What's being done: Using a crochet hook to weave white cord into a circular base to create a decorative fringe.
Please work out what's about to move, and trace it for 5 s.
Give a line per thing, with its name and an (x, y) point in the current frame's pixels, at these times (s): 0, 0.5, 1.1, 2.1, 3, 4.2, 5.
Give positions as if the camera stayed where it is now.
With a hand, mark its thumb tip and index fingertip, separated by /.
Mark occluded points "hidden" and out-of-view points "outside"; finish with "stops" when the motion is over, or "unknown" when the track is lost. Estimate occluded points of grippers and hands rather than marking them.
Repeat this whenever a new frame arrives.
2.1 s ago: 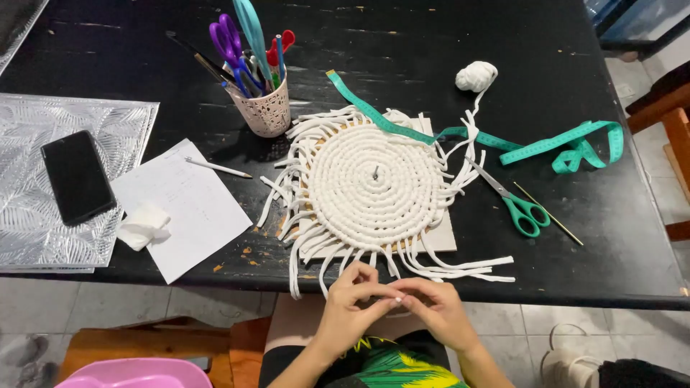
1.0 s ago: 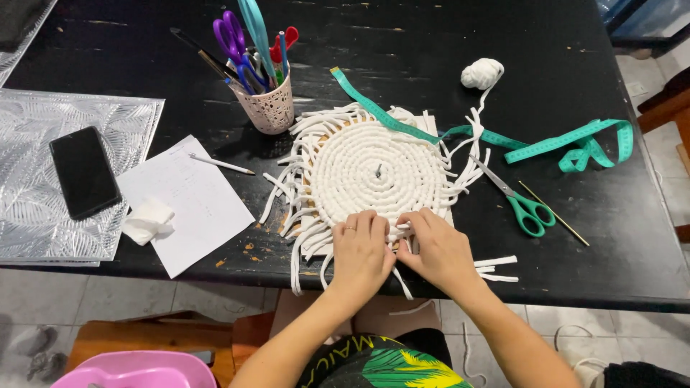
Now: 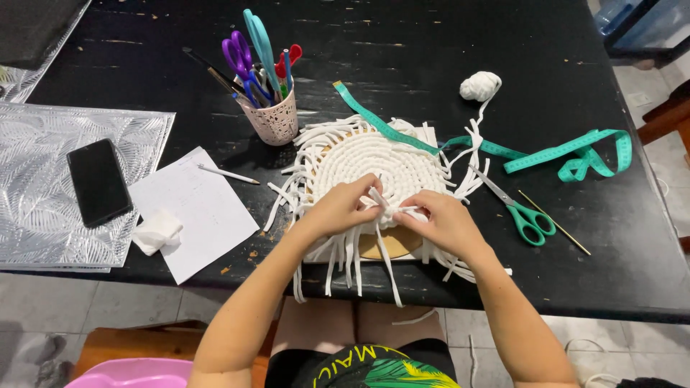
gold metal crochet hook: (554, 222) (554, 222) (554, 222) (548, 216) (474, 204) (381, 168) (405, 165)
left hand: (379, 214)/(379, 196) (387, 219)/(375, 203) (380, 213)/(387, 211) (385, 217)/(387, 217) (388, 216)/(387, 216) (384, 217)/(385, 210) (388, 214)/(384, 206)
right hand: (399, 218)/(401, 209) (399, 210)/(402, 187) (395, 222)/(399, 212) (565, 247)/(568, 249) (461, 213)/(447, 203) (373, 160)/(378, 164) (397, 161)/(406, 158)

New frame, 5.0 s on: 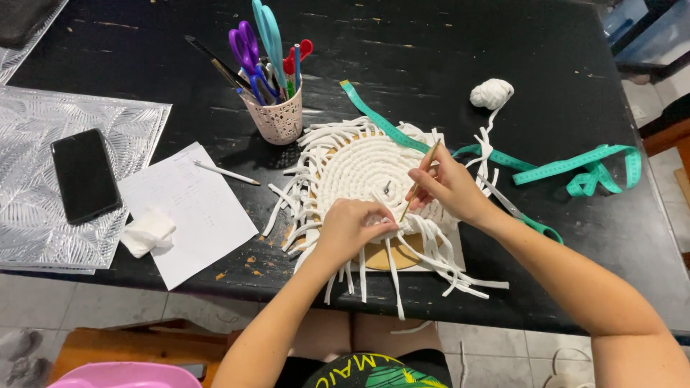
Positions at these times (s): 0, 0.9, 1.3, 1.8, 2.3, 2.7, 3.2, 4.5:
gold metal crochet hook: (419, 180) (454, 197) (449, 202) (423, 207) (392, 220) (401, 200) (390, 225) (403, 197)
right hand: (409, 174)/(417, 171) (462, 186)/(469, 186) (462, 185)/(463, 192) (403, 212)/(402, 207) (400, 219)/(403, 213) (408, 222)/(413, 212) (406, 215)/(397, 213) (405, 219)/(409, 211)

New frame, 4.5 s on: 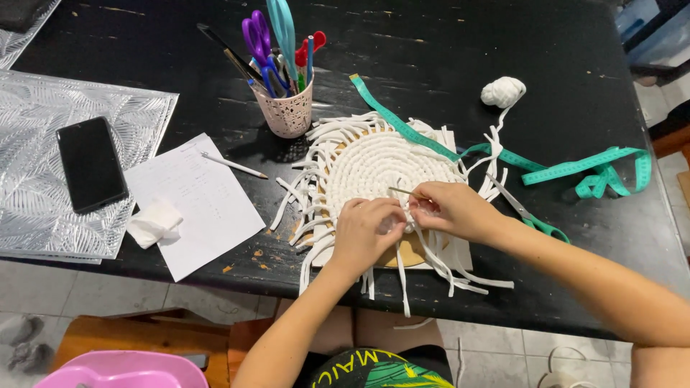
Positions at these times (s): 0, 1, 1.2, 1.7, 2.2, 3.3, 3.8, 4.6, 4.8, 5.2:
gold metal crochet hook: (414, 195) (418, 188) (396, 194) (456, 171) (433, 173) (418, 176) (430, 176) (454, 191) (451, 194) (447, 188)
right hand: (414, 217)/(417, 209) (406, 209)/(406, 204) (390, 224)/(394, 215) (455, 163)/(435, 177) (426, 170)/(413, 170) (413, 163)/(402, 168) (425, 167)/(422, 167) (458, 183)/(458, 179) (459, 182)/(457, 177) (453, 178)/(450, 172)

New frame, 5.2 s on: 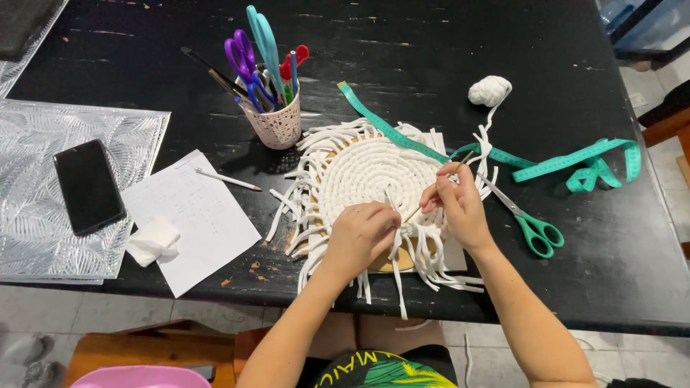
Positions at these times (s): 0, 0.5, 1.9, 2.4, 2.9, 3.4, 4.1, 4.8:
gold metal crochet hook: (438, 189) (440, 199) (451, 184) (428, 181) (406, 179) (395, 216) (423, 150) (420, 126)
right hand: (443, 178)/(440, 172) (453, 188)/(452, 182) (458, 174)/(444, 174) (402, 219)/(412, 225) (393, 207)/(391, 199) (396, 218)/(388, 215) (394, 168)/(400, 172) (389, 137)/(392, 145)

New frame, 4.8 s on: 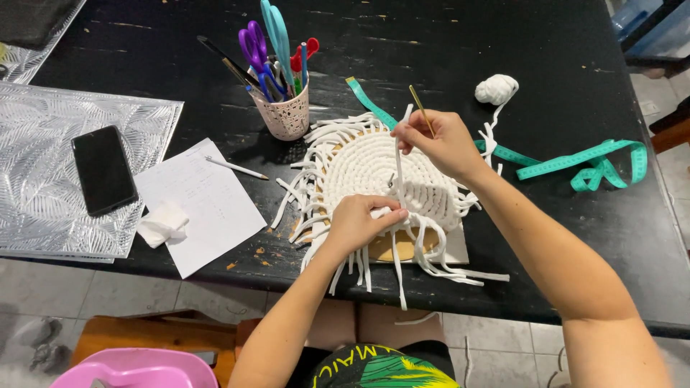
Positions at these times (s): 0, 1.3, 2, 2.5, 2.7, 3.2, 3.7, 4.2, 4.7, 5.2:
gold metal crochet hook: (426, 119) (429, 119) (397, 259) (405, 259) (410, 263) (478, 260) (443, 269) (438, 266) (434, 260) (427, 250)
left hand: (405, 216)/(400, 210) (406, 222)/(399, 215) (402, 226)/(397, 216) (408, 227)/(400, 217) (406, 225)/(400, 215) (405, 218)/(384, 229) (406, 214)/(394, 225) stops
right hand: (395, 129)/(397, 137) (395, 143)/(400, 124) (412, 239)/(406, 233) (403, 238)/(404, 235) (412, 259)/(420, 243) (477, 257)/(458, 253) (441, 268)/(433, 259) (441, 269)/(432, 255) (437, 271)/(433, 257) (429, 258)/(425, 249)

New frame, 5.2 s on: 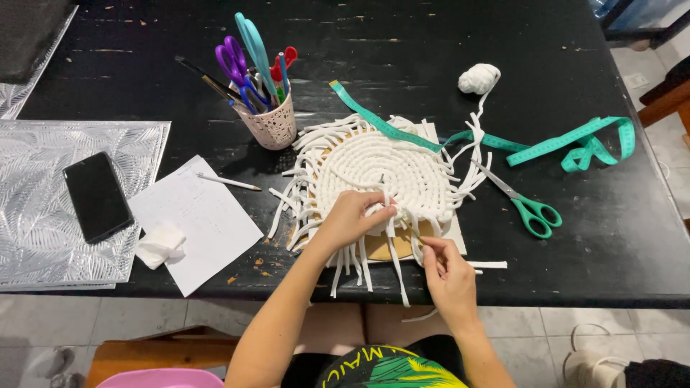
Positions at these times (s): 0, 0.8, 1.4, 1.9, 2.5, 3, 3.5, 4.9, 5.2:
gold metal crochet hook: (425, 244) (427, 242) (425, 239) (425, 239) (434, 230) (435, 230) (441, 226) stops
left hand: (396, 207)/(386, 220) (392, 209)/(386, 189) (390, 206)/(393, 208) (390, 209)/(390, 207) (397, 216)/(405, 207) (410, 228)/(397, 224) (406, 221)/(405, 217) (398, 217)/(398, 217) (399, 218)/(399, 218)
right hand: (428, 251)/(423, 242) (429, 243)/(424, 236) (431, 244)/(422, 233) (427, 242)/(420, 229) (445, 237)/(433, 229) (452, 240)/(437, 229) (464, 236)/(447, 227) (465, 244)/(447, 229) (453, 242)/(439, 231)

